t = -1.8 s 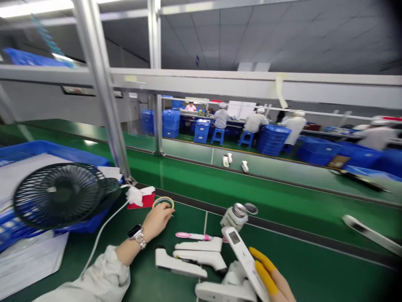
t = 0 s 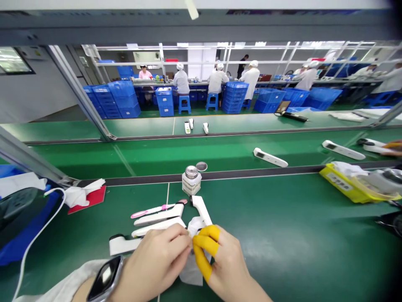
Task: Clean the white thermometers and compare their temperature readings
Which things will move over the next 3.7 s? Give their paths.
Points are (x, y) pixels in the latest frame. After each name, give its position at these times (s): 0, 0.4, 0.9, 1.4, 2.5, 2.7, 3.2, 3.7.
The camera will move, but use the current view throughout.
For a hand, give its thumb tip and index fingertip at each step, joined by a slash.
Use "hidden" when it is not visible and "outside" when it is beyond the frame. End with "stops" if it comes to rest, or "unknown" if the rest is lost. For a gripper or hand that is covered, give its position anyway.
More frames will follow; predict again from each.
roll of masking tape: (172, 223) (172, 222) (173, 222) (180, 214) (128, 205) stops
white infrared thermometer: (202, 210) (202, 210) (202, 210) (202, 210) (202, 210) (212, 227) (208, 219) (210, 228)
left hand: (185, 245)/(192, 249) (184, 238)/(185, 245) (188, 239)/(193, 245) (199, 247)/(196, 247) (179, 212)/(186, 209) (199, 214)/(208, 210) (201, 215)/(203, 213) (198, 213)/(201, 215)
right hand: (201, 248)/(195, 252) (203, 238)/(195, 228) (203, 240)/(200, 243) (205, 239)/(204, 240) (212, 216)/(211, 219) (211, 217)/(210, 218) (208, 218)/(208, 216) (206, 214)/(203, 212)

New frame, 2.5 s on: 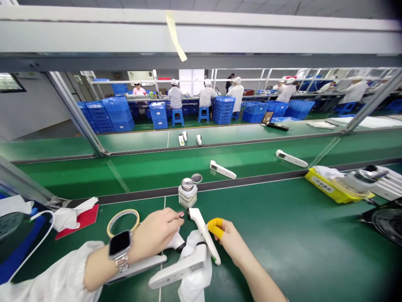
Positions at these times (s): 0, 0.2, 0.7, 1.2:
left hand: (176, 226)/(184, 223) (196, 227)/(205, 221) (198, 228)/(200, 225) (195, 225)/(198, 228)
right hand: (209, 228)/(208, 231) (208, 228)/(207, 231) (205, 230)/(205, 228) (203, 226)/(201, 224)

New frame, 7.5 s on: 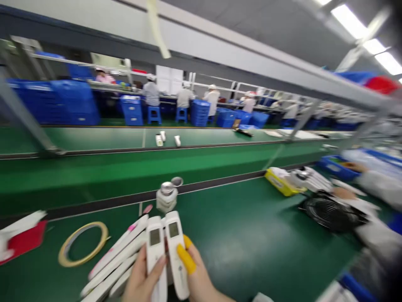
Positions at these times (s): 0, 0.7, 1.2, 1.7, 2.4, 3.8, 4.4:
white infrared thermometer: (156, 258) (157, 267) (159, 272) (160, 274) (158, 282) (129, 272) (129, 273)
white infrared thermometer: (178, 254) (174, 257) (176, 258) (177, 270) (176, 277) (148, 259) (148, 260)
white cleaning cloth: hidden hidden hidden hidden hidden (191, 193) (164, 200)
left hand: (161, 251)/(154, 237) (162, 255)/(159, 234) (170, 263)/(159, 237) (178, 276)/(166, 244) (175, 286)/(166, 247) (146, 263)/(138, 238) (146, 269)/(138, 242)
right hand: (176, 248)/(171, 238) (178, 251)/(171, 243) (179, 253)/(174, 244) (175, 244)/(173, 227) (175, 252)/(178, 219) (199, 189)/(195, 185) (169, 199)/(164, 191)

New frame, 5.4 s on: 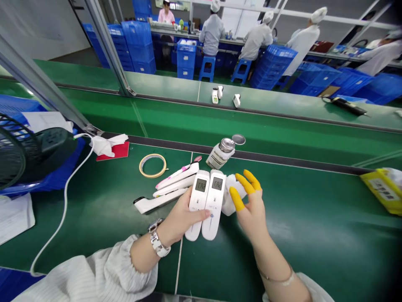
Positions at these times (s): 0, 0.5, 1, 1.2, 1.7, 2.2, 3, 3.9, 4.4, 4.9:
white infrared thermometer: (197, 204) (194, 199) (194, 198) (192, 195) (196, 196) (192, 195) (207, 219) (205, 213) (214, 219) (203, 211)
white infrared thermometer: (214, 204) (209, 196) (208, 195) (206, 195) (207, 195) (201, 198) (212, 228) (213, 220) (227, 219) (212, 217)
white cleaning cloth: (232, 194) (231, 188) (231, 188) (231, 188) (231, 188) (231, 188) (215, 190) (243, 188) (240, 187) (236, 177)
left hand: (212, 211)/(208, 188) (189, 182)/(201, 177) (188, 183)/(197, 175) (190, 184)/(193, 171) (203, 196)/(200, 177) (209, 203)/(202, 182) (222, 239)/(220, 211) (219, 231)/(219, 214) (222, 247)/(223, 217) (203, 199)/(221, 218)
right hand: (233, 191)/(236, 177) (215, 205)/(213, 187) (212, 209)/(211, 186) (211, 214)/(214, 191) (208, 221)/(209, 203) (213, 216)/(208, 207) (225, 200)/(223, 198) (249, 194)/(260, 181) (243, 192)/(242, 183) (235, 199)/(230, 182)

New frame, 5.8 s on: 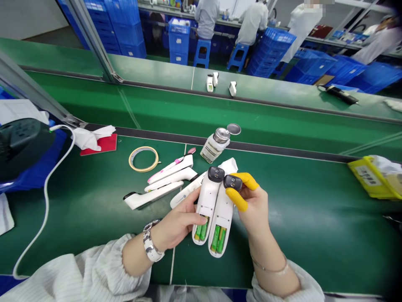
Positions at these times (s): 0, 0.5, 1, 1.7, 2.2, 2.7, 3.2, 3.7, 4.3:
white infrared thermometer: (207, 206) (207, 206) (209, 208) (210, 211) (206, 208) (197, 196) (198, 193) (199, 193) (194, 189)
white infrared thermometer: (223, 216) (224, 212) (227, 215) (228, 217) (222, 224) (213, 202) (218, 195) (218, 192) (213, 191)
left hand: (209, 221)/(212, 185) (203, 224)/(213, 186) (205, 228)/(217, 193) (213, 226)/(218, 192) (218, 230)/(216, 192) (206, 201)/(197, 175) (214, 215)/(195, 175) (209, 213)/(194, 176) (210, 216)/(191, 171)
right hand: (226, 190)/(230, 179) (228, 186)/(233, 177) (231, 197)/(244, 184) (231, 199)/(248, 184) (233, 195)/(235, 179) (210, 192)/(204, 184) (208, 198)/(211, 175) (207, 196)/(207, 178) (207, 200)/(202, 186)

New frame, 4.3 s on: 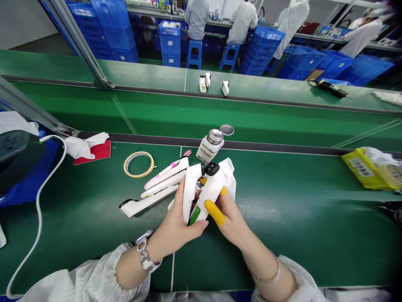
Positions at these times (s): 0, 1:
white cleaning cloth: (229, 177) (223, 189)
left hand: (207, 219)/(187, 174) (200, 210)/(182, 175)
right hand: (203, 204)/(198, 190) (223, 182)/(223, 168)

